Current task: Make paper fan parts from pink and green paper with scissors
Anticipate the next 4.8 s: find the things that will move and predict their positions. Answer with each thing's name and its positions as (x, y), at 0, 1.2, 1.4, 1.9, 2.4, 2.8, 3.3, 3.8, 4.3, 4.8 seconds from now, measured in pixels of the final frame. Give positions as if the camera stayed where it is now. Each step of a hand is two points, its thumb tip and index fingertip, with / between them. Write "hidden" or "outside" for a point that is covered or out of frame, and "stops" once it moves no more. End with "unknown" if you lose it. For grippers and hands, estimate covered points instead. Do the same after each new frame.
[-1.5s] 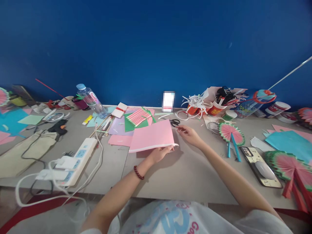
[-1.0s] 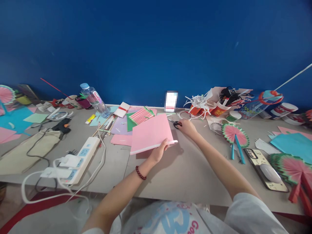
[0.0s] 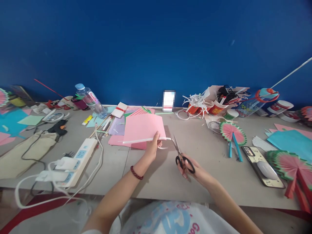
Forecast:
pink paper sheet: (144, 129) (145, 132) (146, 133) (146, 134) (147, 134) (145, 134) (146, 133) (146, 134) (147, 135) (148, 136)
white tape backing strip: (146, 140) (148, 146) (148, 146) (148, 147) (149, 149) (148, 149) (151, 148) stops
left hand: (159, 131)/(159, 141) (162, 136)/(158, 146) (163, 137)/(159, 147) (165, 137)/(162, 146) (165, 138)/(165, 147) (164, 138)/(163, 148) (164, 138)/(165, 147) (165, 139)/(167, 145) stops
right hand: (185, 160)/(181, 165) (182, 161)/(177, 166) (182, 160)/(177, 166) (180, 158)/(176, 164) stops

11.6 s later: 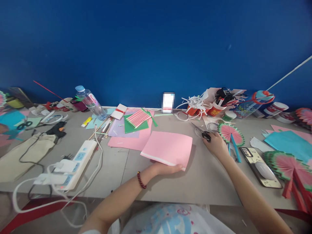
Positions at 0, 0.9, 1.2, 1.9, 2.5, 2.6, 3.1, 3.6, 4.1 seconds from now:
pink paper sheet: (168, 149) (179, 132) (183, 131) (181, 128) (176, 128) (176, 130) (169, 131) (175, 133) (172, 133)
white tape backing strip: (161, 161) (179, 142) (182, 141) (171, 142) hidden hidden hidden hidden hidden
left hand: (177, 155)/(182, 156) (169, 139)/(168, 144) (165, 136)/(166, 141) (170, 142)/(170, 147) (168, 143)/(170, 146) stops
right hand: (203, 138)/(206, 135) (196, 137)/(192, 133) (199, 135)/(196, 130) (176, 142)/(173, 143) (170, 142)/(168, 145) stops

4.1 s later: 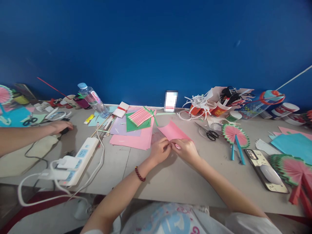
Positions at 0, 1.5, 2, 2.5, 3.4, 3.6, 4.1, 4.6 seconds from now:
pink paper sheet: (174, 133) (175, 133) (174, 132) (176, 132) (173, 131) (175, 131) (173, 140) (174, 151)
white tape backing strip: hidden hidden hidden hidden (182, 134) (187, 133) (187, 138) (186, 141)
left hand: (170, 144)/(172, 148) (170, 144)/(172, 149) (171, 144)/(173, 148) (170, 143)/(173, 148) (169, 141)/(172, 143) (170, 143)/(172, 144) (182, 164)/(184, 169) (182, 161)/(182, 142)
right hand: (174, 143)/(171, 143) (173, 144)/(170, 144) (174, 143)/(170, 144) (171, 142)/(170, 142) (187, 129)/(187, 132) (192, 127)/(192, 129) (188, 129)/(188, 130) (184, 132)/(184, 133)

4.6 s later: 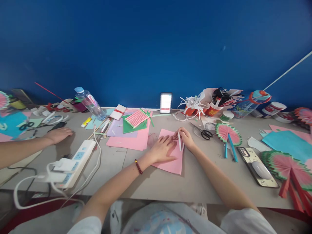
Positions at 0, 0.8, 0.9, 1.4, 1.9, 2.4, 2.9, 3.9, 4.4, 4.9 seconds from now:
white tape backing strip: (180, 141) (214, 119) (219, 116) (198, 106) (192, 108) (188, 110) hidden hidden hidden hidden

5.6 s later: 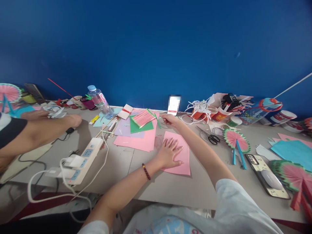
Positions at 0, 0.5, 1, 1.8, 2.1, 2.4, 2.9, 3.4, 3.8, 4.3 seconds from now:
pink paper sheet: (176, 153) (176, 152) (175, 151) (175, 151) (177, 152) (186, 153) stops
thin green paper strip: (158, 120) (158, 123) (171, 137) (203, 172) (201, 175) (217, 171) hidden hidden hidden hidden
right hand: (159, 116)/(163, 118) (158, 121)/(158, 123) (172, 134)/(172, 131) (183, 173)/(181, 166) (188, 168)/(191, 168) (188, 158)/(193, 153) (184, 156)/(192, 148) stops

